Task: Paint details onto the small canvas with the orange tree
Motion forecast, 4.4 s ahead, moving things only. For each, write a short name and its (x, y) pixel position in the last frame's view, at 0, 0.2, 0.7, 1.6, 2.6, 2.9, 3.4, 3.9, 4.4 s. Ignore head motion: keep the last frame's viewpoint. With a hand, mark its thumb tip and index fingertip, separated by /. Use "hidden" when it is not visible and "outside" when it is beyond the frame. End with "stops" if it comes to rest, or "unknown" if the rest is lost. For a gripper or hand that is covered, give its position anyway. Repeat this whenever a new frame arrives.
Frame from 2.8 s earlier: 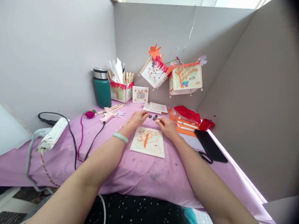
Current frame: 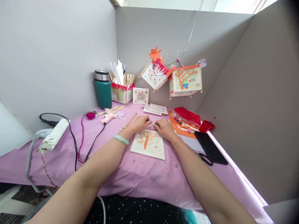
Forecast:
pair of white markers: (180, 138) (180, 138) (180, 138) (180, 138) (180, 138) (180, 138) (180, 138) (180, 138) (166, 126)
left hand: (151, 121)/(150, 122) (151, 119)/(149, 121) (151, 119)/(150, 118) (154, 122)/(153, 121) (153, 122)/(152, 123) (151, 118)/(150, 115) (147, 119)/(149, 119) (143, 128)/(143, 128) (141, 127)/(143, 126)
right hand: (154, 126)/(155, 125) (153, 124)/(155, 125) (154, 122)/(155, 122) (152, 124)/(151, 122) (153, 124)/(153, 126) (162, 115)/(164, 112) (174, 133)/(174, 133) (171, 134)/(170, 135) (163, 128)/(163, 128)

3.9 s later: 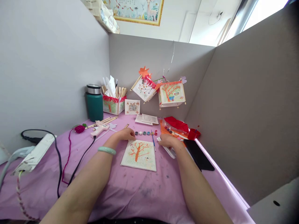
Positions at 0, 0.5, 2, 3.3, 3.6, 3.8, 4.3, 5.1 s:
thin blue paintbrush: (154, 141) (158, 146) (155, 124) (199, 127) hidden hidden hidden hidden
pair of white markers: (166, 148) (155, 137) (158, 127) (190, 124) (184, 123) (190, 128) stops
left hand: (135, 139)/(134, 139) (133, 139)/(135, 137) (132, 138)/(133, 139) (132, 135)/(134, 136) (132, 136)/(134, 137) (132, 134)/(134, 134) (131, 137)/(134, 138) (139, 136)/(140, 136)
right hand: (161, 144)/(161, 145) (154, 138)/(155, 138) (155, 129)/(156, 131) (194, 118)/(192, 118) (187, 117)/(184, 119) (170, 121)/(170, 122) (148, 135)/(147, 136) (140, 136)/(139, 136)

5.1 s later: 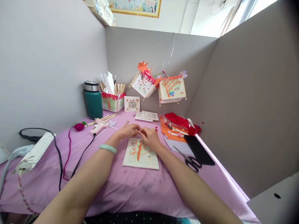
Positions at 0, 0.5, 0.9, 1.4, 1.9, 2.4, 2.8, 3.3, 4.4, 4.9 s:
paint pot strip with white, green, blue and yellow pots: (142, 131) (142, 130) (144, 130) (146, 130) (145, 131) (143, 130) (142, 131) (142, 132) (138, 129) (131, 130)
black-handled scissors: (187, 159) (187, 159) (187, 159) (187, 159) (187, 159) (187, 159) (187, 159) (187, 159) (184, 160) (145, 137)
left hand: (139, 132)/(140, 133) (142, 128)/(142, 129) (141, 129)/(142, 127) (132, 126)/(135, 126) (136, 129)/(135, 126) (144, 131)/(142, 129) (143, 133)/(143, 133) (143, 133)/(144, 132) (143, 128)/(141, 129) (141, 122)/(140, 124)
right hand: (140, 133)/(139, 133) (142, 131)/(142, 129) (139, 132)/(139, 131) (157, 128)/(157, 123) (155, 131)/(153, 126) (147, 131)/(144, 125) (146, 131)/(143, 130) (148, 127)/(146, 128) (192, 164)/(190, 160) (154, 138)/(154, 135)

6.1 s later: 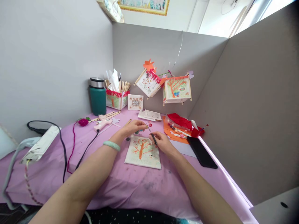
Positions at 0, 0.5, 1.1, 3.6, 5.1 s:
paint pot strip with white, green, blue and yellow pots: (137, 132) (139, 131) (139, 131) (145, 131) (145, 131)
black-handled scissors: (152, 135) (151, 135) (151, 136) (146, 138) (175, 138)
left hand: (148, 127)/(147, 129) (148, 129)/(147, 129) (148, 130)/(147, 130) (49, 120)/(54, 112) (147, 126)/(147, 125)
right hand: (150, 137)/(149, 137) (148, 136)/(149, 137) (148, 136)/(149, 140) (159, 139)/(159, 135) (173, 140)/(172, 140)

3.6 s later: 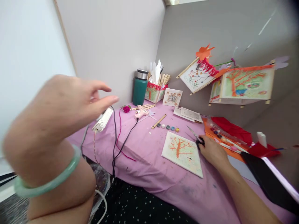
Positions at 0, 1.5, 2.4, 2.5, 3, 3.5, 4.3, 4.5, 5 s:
paint pot strip with purple and orange pots: (218, 134) (218, 134) (223, 136) (223, 136) (193, 118) (190, 119) (194, 122) stops
black-handled scissors: (198, 138) (273, 151) (275, 156) stops
left hand: (122, 100)/(120, 95) (188, 125)/(187, 123) (180, 123)/(180, 124) (182, 123)/(182, 124) (204, 120)/(203, 127) (206, 125)/(205, 127) (209, 130)/(200, 133) stops
right hand: (199, 142)/(199, 137) (220, 149)/(218, 149) (229, 145)/(233, 146) (230, 143)/(233, 145) (216, 132)/(215, 127) (212, 133)/(213, 127) (207, 133)/(205, 129) (204, 133)/(202, 130) (204, 133)/(202, 131)

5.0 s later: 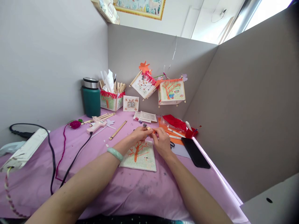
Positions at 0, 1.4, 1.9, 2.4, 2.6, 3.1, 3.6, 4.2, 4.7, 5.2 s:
paint pot strip with white, green, blue and yellow pots: (144, 133) (144, 133) (143, 134) (146, 134) (147, 132) (147, 132) (148, 131) (148, 132) (150, 133) (151, 134)
paint pot strip with purple and orange pots: (145, 125) (167, 128) stops
left hand: (155, 130)/(151, 133) (136, 125)/(136, 126) (136, 133)/(136, 131) (139, 130)/(140, 128) (140, 129)/(141, 129) (141, 127)/(141, 131) (144, 128)/(144, 127) (150, 134)/(150, 132) stops
right hand: (153, 132)/(152, 131) (165, 132)/(164, 132) (156, 138)/(155, 139) (153, 138)/(154, 133) (153, 138)/(152, 134) (152, 136)/(151, 134) stops

